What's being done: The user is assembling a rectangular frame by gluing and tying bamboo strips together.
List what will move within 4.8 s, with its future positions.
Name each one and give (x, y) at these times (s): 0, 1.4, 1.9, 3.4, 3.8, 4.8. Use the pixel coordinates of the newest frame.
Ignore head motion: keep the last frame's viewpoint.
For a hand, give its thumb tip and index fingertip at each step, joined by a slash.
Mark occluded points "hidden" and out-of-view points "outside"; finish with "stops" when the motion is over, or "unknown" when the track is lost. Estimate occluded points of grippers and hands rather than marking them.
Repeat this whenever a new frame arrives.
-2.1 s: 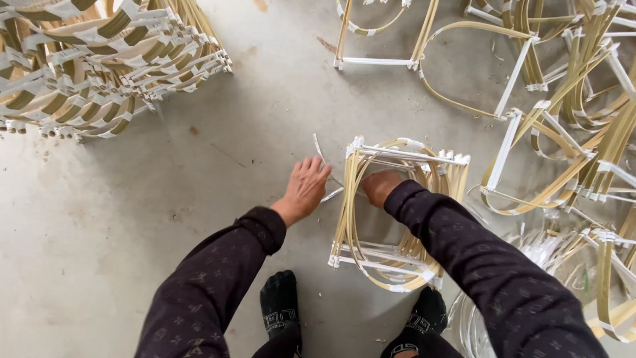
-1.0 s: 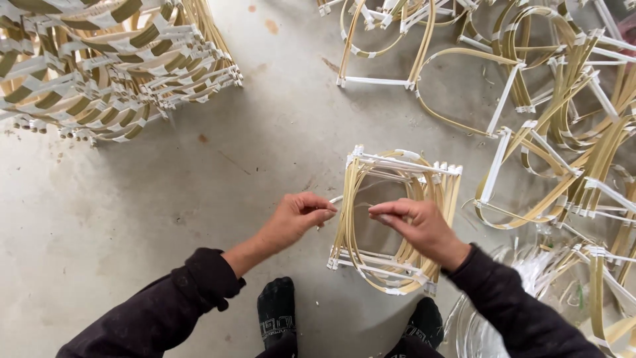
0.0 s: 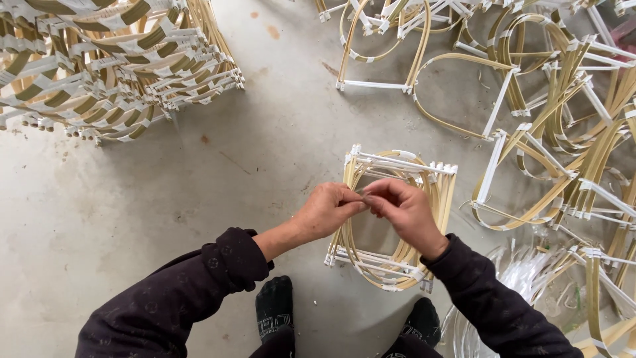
white plastic tie strip: (365, 199) (357, 197) (357, 191) (352, 197) (355, 197) (366, 182)
left hand: (363, 205)/(364, 206) (343, 187)/(342, 194) (351, 200)/(354, 200) (346, 198)/(346, 197) (350, 197)/(349, 194) (381, 220)/(384, 195)
right hand: (371, 199)/(366, 193) (378, 185)/(379, 194) (366, 193)/(359, 193) (356, 203)/(354, 199) (364, 200)/(356, 198) (426, 184)/(427, 170)

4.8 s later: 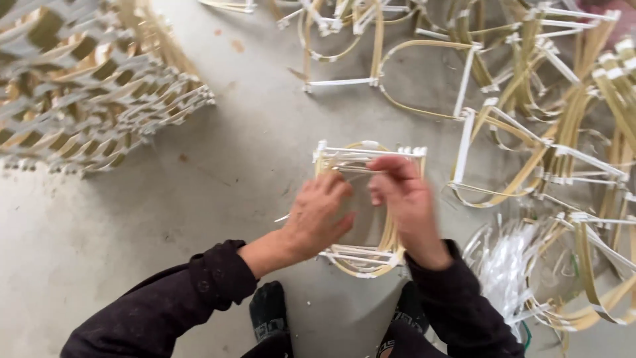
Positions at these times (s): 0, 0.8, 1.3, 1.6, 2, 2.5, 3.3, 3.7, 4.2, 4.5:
white plastic tie strip: hidden (408, 225) (423, 211) (429, 209) (447, 206) (444, 205) (429, 211) (429, 210) (421, 204) (413, 203)
left hand: (350, 218)/(349, 193) (360, 205)/(361, 190) (371, 211)/(370, 205) (383, 204)/(376, 205) (433, 230)/(440, 215) (430, 223)/(432, 223) (431, 220)/(441, 218) (427, 217)/(433, 214) (419, 201)/(425, 210) (415, 205)/(418, 215)
right hand: (382, 176)/(380, 163) (431, 242)/(433, 241) (474, 212)/(464, 207) (471, 207)/(467, 201) (449, 223)/(450, 216) (445, 211)/(442, 192) (420, 211)/(418, 213) (428, 202)/(427, 212) (432, 191)/(419, 195) (417, 186)/(415, 191)

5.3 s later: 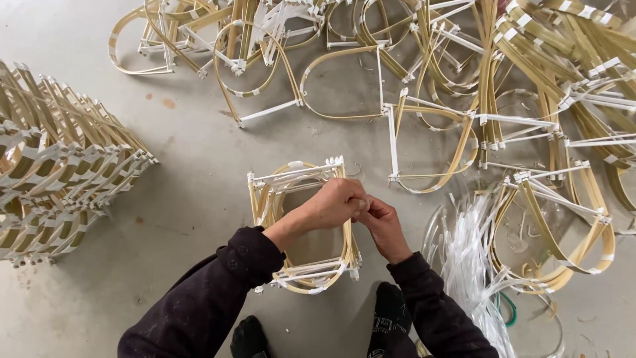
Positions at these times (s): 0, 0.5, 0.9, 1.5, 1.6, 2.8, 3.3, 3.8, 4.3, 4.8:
stacked bundle of bamboo frames: (303, 225) (303, 225) (303, 225) (303, 225) (303, 225) (338, 224) outside outside hidden hidden
left hand: (362, 205)/(363, 208) (352, 210)/(349, 209) (351, 209)/(351, 210) (353, 209)/(345, 212) (353, 209)/(347, 211) (283, 264)/(269, 233) outside outside (332, 316)/(321, 306) (201, 256)/(201, 236)
right hand: (357, 212)/(352, 210) (367, 212)/(363, 212) (363, 206)/(363, 205) (359, 213)/(352, 215) (360, 212)/(353, 215) (399, 266)/(400, 259) unknown

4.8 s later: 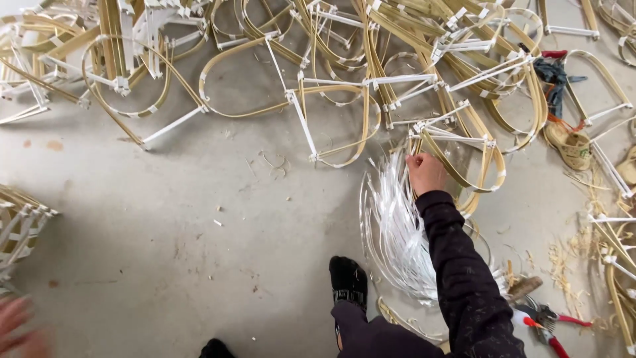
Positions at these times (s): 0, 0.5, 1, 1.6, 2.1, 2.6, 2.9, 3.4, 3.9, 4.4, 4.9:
long white plastic tie strip: hidden (408, 175) (425, 112) (379, 139) (281, 183) (282, 222) (280, 228) (260, 218) (263, 211) stops
U-shaped bamboo frame with white crossbar: (340, 121) (340, 121) (340, 121) (340, 121) (340, 121) (349, 109) (349, 46) (246, 225) stops
U-shaped bamboo frame with white crossbar: (336, 119) (336, 119) (336, 119) (336, 119) (336, 119) (336, 119) (336, 119) (336, 119) (315, 115) (250, 222) (255, 211)
U-shaped bamboo frame with white crossbar: (243, 78) (243, 78) (243, 78) (243, 78) (243, 78) (243, 78) (243, 78) (243, 78) (243, 78) (243, 78) (214, 109)
left hand: (63, 312)/(57, 289) (197, 301)/(201, 279) (218, 287)/(221, 265) (256, 260)/(247, 225) (226, 243)/(242, 243) (231, 256)/(234, 256) (232, 255)/(235, 255) (210, 244)/(217, 241) (221, 250)/(204, 228) (200, 238)/(215, 240) (216, 245)/(204, 236)
right hand: (407, 158)/(414, 162) (417, 161)/(419, 160) (450, 54)/(448, 52) (357, 104)/(358, 102) (323, 114)/(322, 121) (310, 103)/(317, 107) (325, 91)/(325, 87) (290, 205)/(265, 208) (332, 151)/(332, 145) (282, 196)/(296, 196) (245, 123)/(242, 109)

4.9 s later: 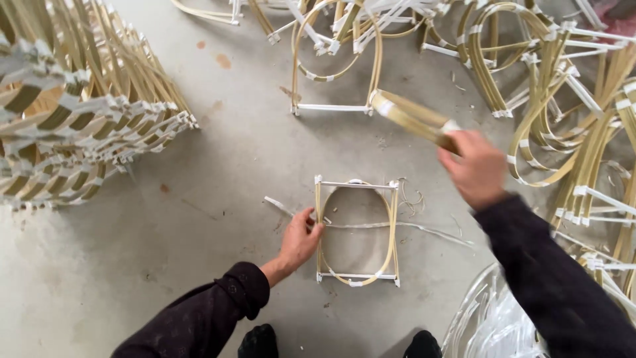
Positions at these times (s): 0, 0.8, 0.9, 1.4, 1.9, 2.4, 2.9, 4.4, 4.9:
U-shaped bamboo frame with white crossbar: (417, 121) (361, 219) (360, 216) (364, 226) (363, 241) (387, 243) (446, 310) (516, 296) (483, 285)
U-shaped bamboo frame with white crossbar: (336, 58) (333, 48) (323, 54) (403, 131) (461, 146) stops
green-handled scissors: outside outside outside outside outside outside (509, 343) outside outside
left hand: (320, 226)/(312, 209) (319, 234)/(314, 206) (320, 237)/(315, 209) (318, 225)/(309, 207) (351, 185)/(363, 165) (394, 168)/(398, 158) (487, 336)/(484, 325) (507, 339)/(510, 317) (476, 320)/(472, 299)
right hand: (439, 153)/(447, 139) (360, 78)/(374, 58) (351, 82)/(358, 69) (444, 181)/(446, 167) (418, 357)/(413, 330) (490, 349)/(490, 337) (499, 350)/(513, 349) outside outside

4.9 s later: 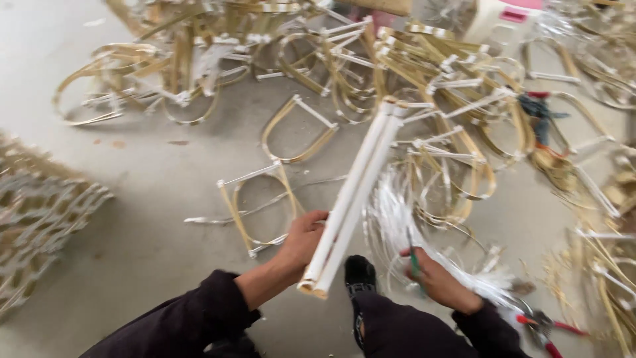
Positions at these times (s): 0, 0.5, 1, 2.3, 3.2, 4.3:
U-shaped bamboo frame with white crossbar: (346, 207) (308, 205) (372, 239) (438, 261) (436, 261) (378, 259)
small glue bottle with red nozzle: (513, 316) (513, 316) (530, 299) (323, 273) (304, 282) (489, 253)
left hand: (335, 229)/(336, 219) (334, 233)/(333, 224) (331, 239)/(336, 226) (322, 244)/(335, 233) (321, 244)/(337, 236) (306, 232)/(303, 216)
right hand: (405, 263)/(401, 262) (531, 315)/(540, 326) (510, 292)/(524, 294) (397, 238)/(396, 224) (389, 241)/(393, 226) (511, 265)/(504, 247)

